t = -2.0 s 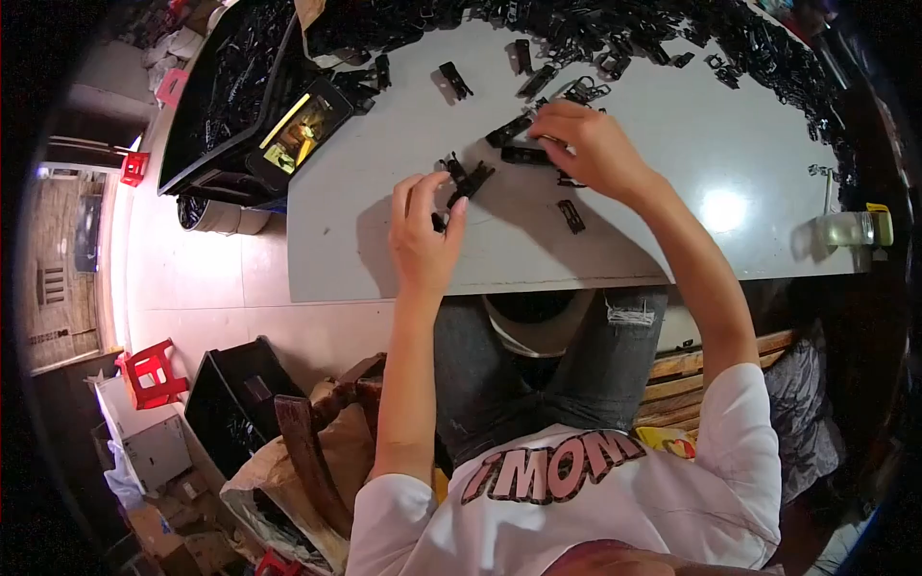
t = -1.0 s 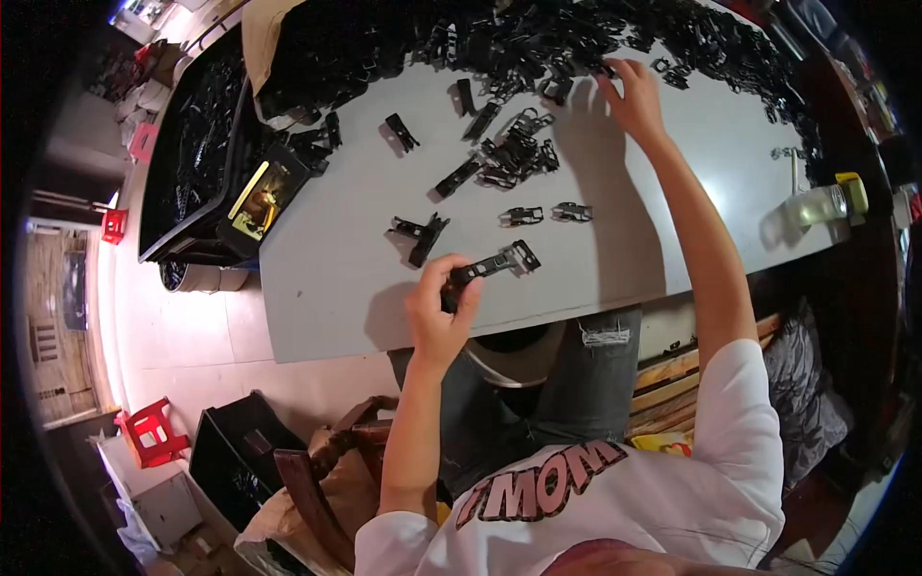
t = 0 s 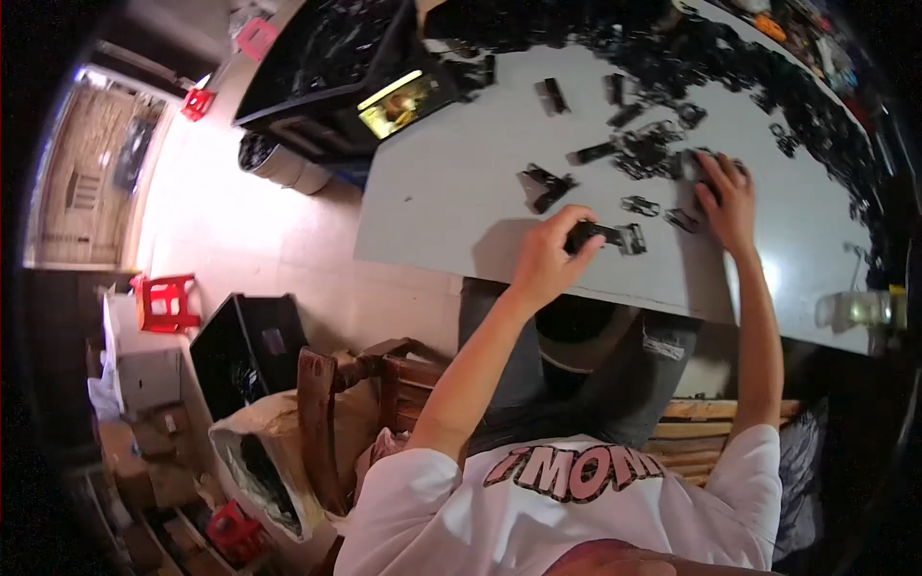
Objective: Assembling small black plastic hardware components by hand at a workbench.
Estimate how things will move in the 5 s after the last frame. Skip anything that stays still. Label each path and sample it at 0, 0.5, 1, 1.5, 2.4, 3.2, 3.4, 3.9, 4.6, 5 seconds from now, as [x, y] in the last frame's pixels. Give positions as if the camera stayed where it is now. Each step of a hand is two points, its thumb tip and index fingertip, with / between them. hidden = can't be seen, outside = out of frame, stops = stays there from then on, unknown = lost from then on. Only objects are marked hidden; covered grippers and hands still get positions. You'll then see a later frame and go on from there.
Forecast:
long black plastic bar: [594, 232] [577, 232] [576, 233] [581, 235] [581, 235] [575, 251] [578, 257] [593, 275] [567, 299] hidden
black plastic slotted frame: [634, 239] [634, 239] [634, 239] [634, 239] [634, 239] [634, 239] [634, 239] [634, 239] [634, 239] [652, 246]
black plastic slotted frame: [681, 220] [681, 220] [681, 220] [665, 247] [662, 248] [662, 248] [661, 247] [621, 282] [582, 304] hidden
black plastic cover: hidden [722, 199] [725, 243] [730, 238] [743, 258] [693, 251] [675, 251] [629, 283] [585, 301] hidden
left hand: [598, 243]/[589, 225] [580, 238]/[573, 217] [582, 238]/[574, 220] [587, 239]/[581, 222] [585, 238]/[580, 222] [573, 253]/[567, 234] [574, 265]/[568, 243] [590, 286]/[590, 263] [571, 289]/[571, 282] [531, 223]/[528, 210]
right hand: [702, 184]/[700, 152] [742, 206]/[730, 184] [740, 258]/[727, 224] [689, 250]/[687, 231] [738, 264]/[736, 248] [689, 258]/[697, 239] [671, 258]/[678, 240] [630, 294]/[630, 269] [617, 275]/[627, 260] [643, 247]/[648, 230]

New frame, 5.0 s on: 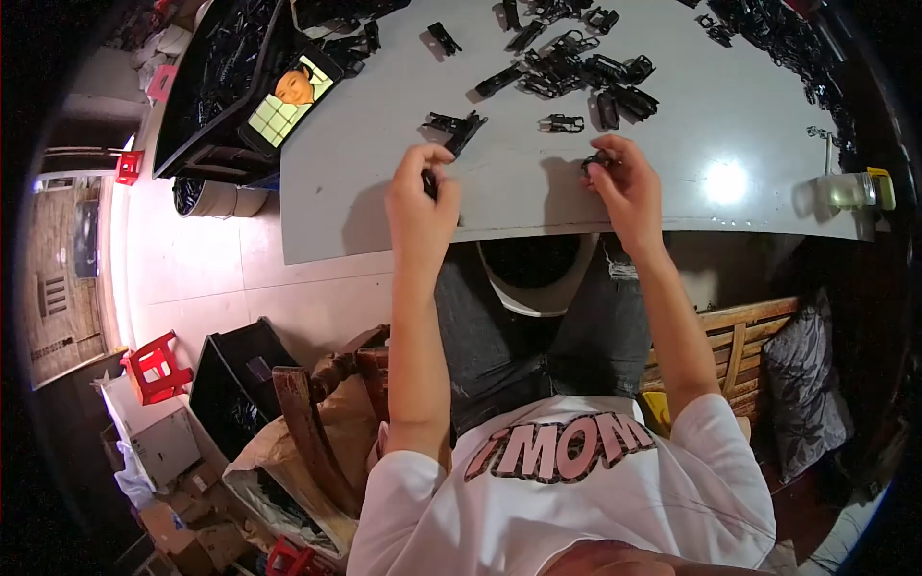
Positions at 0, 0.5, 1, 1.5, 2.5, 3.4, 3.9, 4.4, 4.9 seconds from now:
long black plastic bar: [462, 134] [471, 165] [491, 185] [530, 204] [559, 237] hidden hidden hidden hidden
long black plastic bar: [444, 122] [455, 146] [462, 124] [462, 124] [462, 124] [462, 124] [462, 124] [462, 124] [481, 136]
black plastic slotted frame: [596, 164] [592, 181] [592, 181] [584, 186] [590, 242] hidden hidden hidden hidden
black plastic slotted frame: [562, 124] [562, 124] [562, 124] [562, 124] [562, 124] [562, 124] [561, 146] [568, 159] [568, 159]
black plastic cover: [606, 109] [606, 109] [613, 146] [592, 185] [584, 239] hidden hidden hidden hidden
black plastic cover: [635, 102] [635, 102] [635, 102] [635, 102] [635, 102] [633, 97] [641, 101] [627, 147] [612, 150]
left hand: [455, 170]/[448, 157] [467, 184]/[451, 170] [489, 186]/[482, 176] [531, 215]/[523, 192] [560, 244]/[554, 208] [574, 233]/[572, 210] [567, 165]/[569, 141] [499, 142]/[487, 117] [471, 146]/[462, 129]
right hand: [586, 167]/[588, 148] [628, 149]/[623, 129] [624, 157]/[612, 131] [598, 200]/[585, 175] [582, 259]/[582, 230] [646, 113]/[648, 94] [660, 86]/[659, 103] [638, 129]/[650, 149] [612, 161]/[616, 139]

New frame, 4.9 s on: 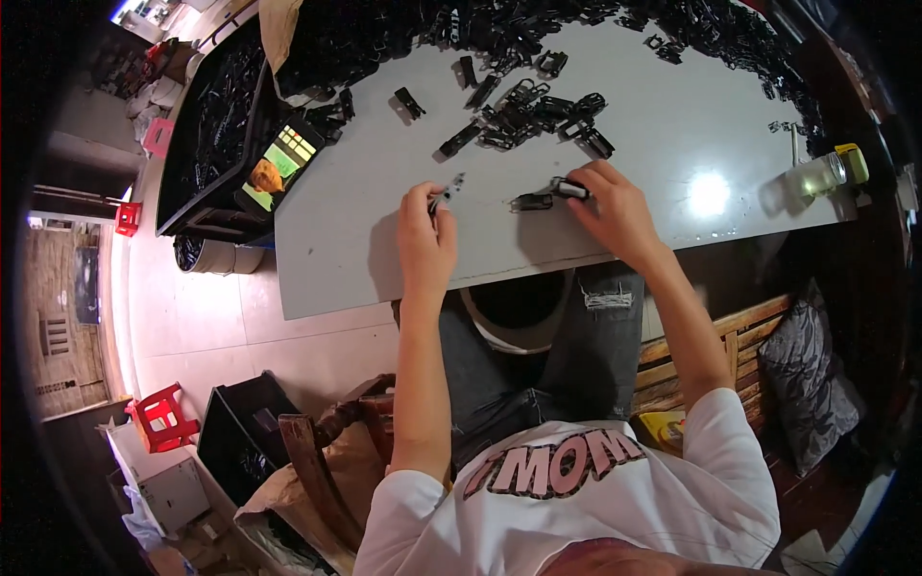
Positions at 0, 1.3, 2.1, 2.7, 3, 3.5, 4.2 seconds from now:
long black plastic bar: [444, 196] [491, 227] [493, 234] hidden hidden hidden hidden
long black plastic bar: [460, 140] [460, 140] [460, 140] [460, 140] [460, 140] [462, 168] [466, 210]
long black plastic bar: [483, 92] [483, 92] [483, 92] [483, 92] [483, 92] [479, 122] [472, 169]
long black plastic bar: [467, 71] [467, 71] [467, 71] [467, 71] [467, 71] [462, 97] [454, 143]
long black plastic bar: [409, 102] [409, 102] [409, 102] [409, 102] [409, 102] [413, 89] [424, 138]
black plastic cover: [572, 189] [524, 218] [519, 224] hidden hidden hidden hidden
left hand: [442, 202]/[433, 187] [505, 208]/[498, 197] [507, 217]/[506, 204] [512, 218]/[509, 212] [492, 215]/[492, 207] [479, 93]/[470, 69] [460, 178]/[468, 153]
right hand: [574, 199]/[575, 177] [528, 222]/[512, 197] [528, 227]/[547, 234] [582, 212]/[585, 220] [576, 189]/[581, 195] [568, 198]/[572, 198] [600, 157]/[604, 145]

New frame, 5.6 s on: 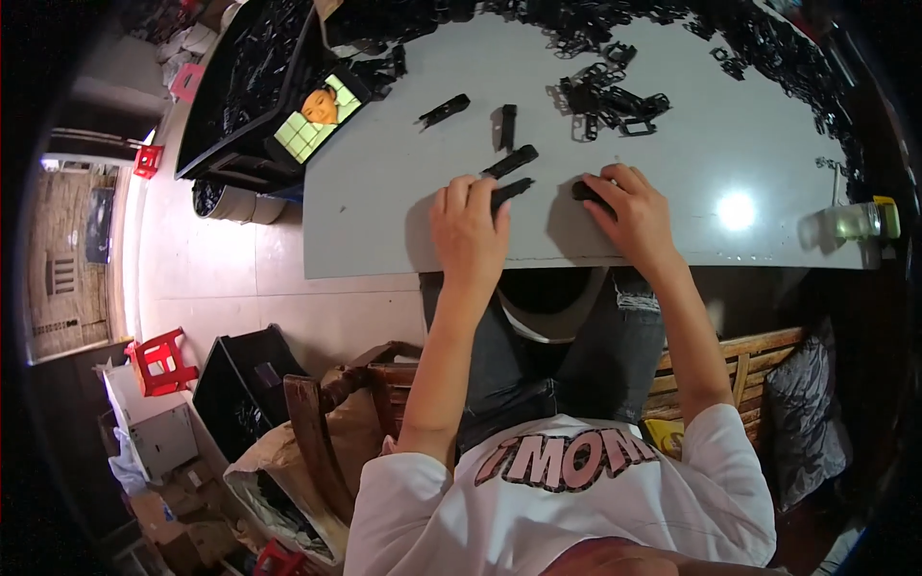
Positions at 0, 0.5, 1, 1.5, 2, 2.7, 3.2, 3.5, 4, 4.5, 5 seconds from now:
long black plastic bar: [507, 192] [543, 208] [547, 211] [547, 215] [542, 231] hidden hidden hidden hidden hidden hidden
long black plastic bar: [510, 161] [510, 161] [510, 161] [510, 161] [510, 161] [528, 156] [534, 190] [542, 207] stops
black plastic cover: [591, 193] [573, 212] [566, 215] [558, 219] [547, 238] hidden hidden hidden hidden hidden hidden
black plastic slotted frame: [586, 127] [586, 127] [586, 127] [586, 127] [582, 155] [625, 185] [625, 185] [625, 185] [624, 183] [609, 179] [564, 207]
black plastic cover: hidden hidden hidden hidden hidden [645, 128] [670, 160] [675, 162] [634, 186] [614, 180] [567, 205]
left hand: [499, 205]/[491, 182] [545, 209]/[544, 197] [549, 213]/[547, 200] [543, 218]/[537, 202] [539, 217]/[536, 213] [531, 172]/[526, 152] [556, 190]/[542, 150] [553, 197]/[549, 194] [543, 192]/[546, 188] [546, 190]/[552, 186] [552, 200]/[556, 181]
right hand: [592, 203]/[587, 181] [579, 223]/[571, 195] [574, 232]/[566, 200] [569, 202]/[583, 204] [582, 157]/[591, 150] [645, 135]/[643, 123] [679, 166]/[684, 146] [672, 166]/[679, 149] [631, 192]/[637, 174] [617, 189]/[618, 171] [574, 223]/[564, 194]

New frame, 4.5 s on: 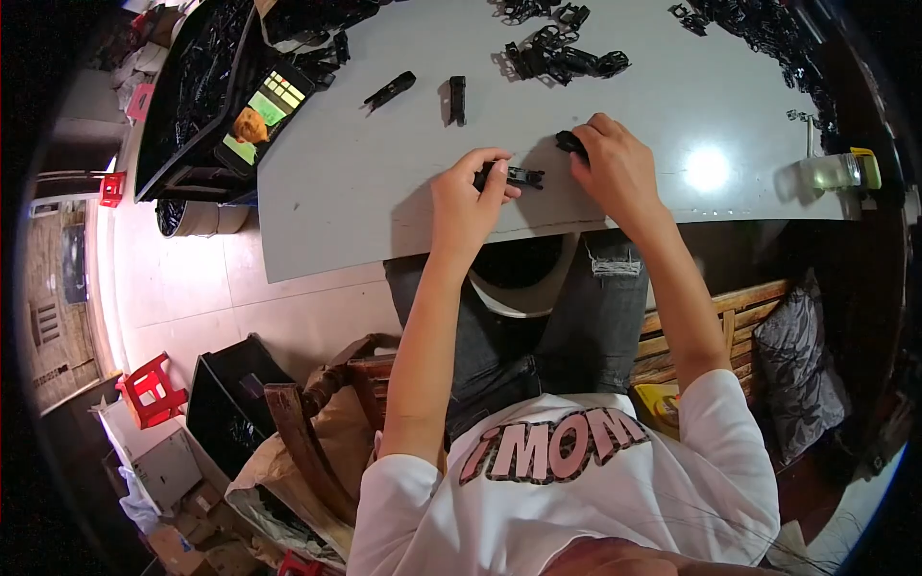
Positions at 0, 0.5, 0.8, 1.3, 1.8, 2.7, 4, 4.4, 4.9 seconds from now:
long black plastic bar: [511, 177] [505, 178] [511, 178] [502, 198] hidden hidden hidden hidden hidden
long black plastic bar: [457, 99] [457, 99] [457, 99] [457, 99] [457, 99] [476, 105] [516, 172] [530, 215] hidden
black plastic slotted frame: [569, 143] [523, 175] [528, 179] [509, 212] hidden hidden hidden hidden hidden
black plastic cover: [575, 144] [527, 174] [525, 175] [509, 206] hidden hidden hidden hidden hidden
black plastic slotted frame: hidden hidden hidden hidden [562, 138] [557, 159] [542, 175] [548, 219] hidden
black plastic cover: hidden hidden hidden hidden hidden [623, 127] [546, 170] [549, 213] hidden
left hand: [502, 160]/[509, 156] [510, 171]/[513, 150] [519, 180]/[517, 149] [511, 172]/[511, 172] [566, 145]/[558, 134] [471, 119]/[461, 103] [525, 169]/[519, 143] [536, 222]/[531, 195] [545, 203]/[558, 182]
right hand: [579, 153]/[578, 134] [536, 192]/[523, 163] [532, 190]/[545, 187] [567, 69]/[571, 62] [578, 140]/[567, 115] [630, 144]/[614, 124] [544, 185]/[547, 161] [560, 220]/[567, 205] [610, 60]/[614, 54]

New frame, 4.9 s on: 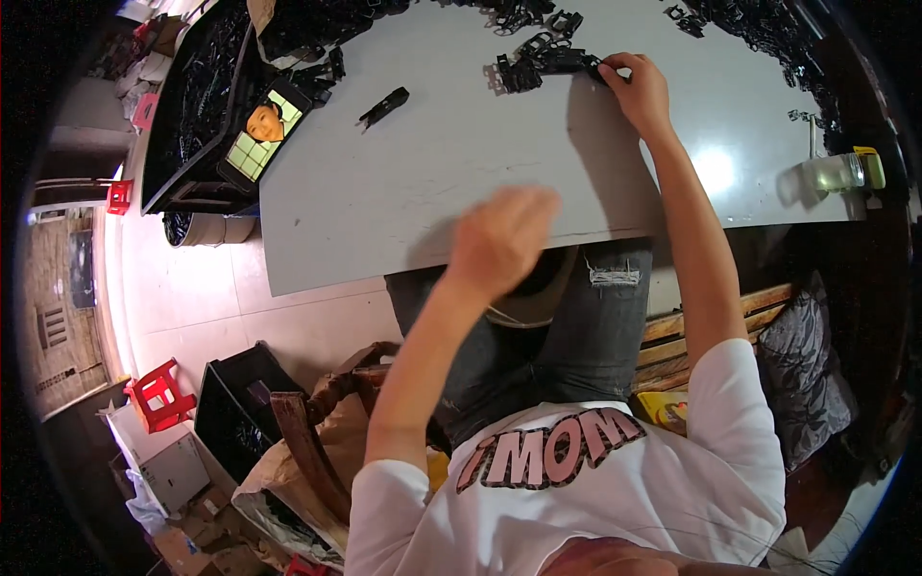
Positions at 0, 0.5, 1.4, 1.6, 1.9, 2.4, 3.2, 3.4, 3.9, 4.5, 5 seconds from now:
long black plastic bar: [383, 108] [383, 108] [383, 108] [383, 108] [383, 108] [383, 108] [496, 168] [512, 177] [515, 181] [519, 191] hidden
black plastic cover: [596, 68] [620, 87] [614, 92] [614, 92] [614, 92] [616, 91] [622, 87] [622, 87] [622, 87] [622, 87] [619, 121]
black plastic slotted frame: [507, 75] [499, 98] [527, 168] [527, 173] [527, 180] [566, 198] stops
black plastic slotted frame: hidden hidden [585, 140] [583, 149] [585, 168] [577, 146] [584, 143] [551, 163] [539, 184] [537, 193] hidden
left hand: [537, 216]/[550, 195] [517, 112]/[508, 77] [537, 182]/[541, 148] [540, 198]/[560, 170] [535, 192]/[531, 148] [502, 158]/[494, 122] [489, 177]/[488, 149] [496, 190]/[498, 161] [514, 193]/[516, 161] [521, 196]/[517, 173] [356, 99]/[343, 67]
right hand: [602, 65]/[607, 58] [615, 76]/[627, 72] [590, 136]/[584, 135] [601, 151]/[595, 141] [611, 174]/[599, 154] [610, 96]/[616, 80] [587, 152]/[591, 133] [557, 173]/[553, 151] [542, 200]/[531, 173] [555, 189]/[567, 160] [632, 122]/[624, 107]

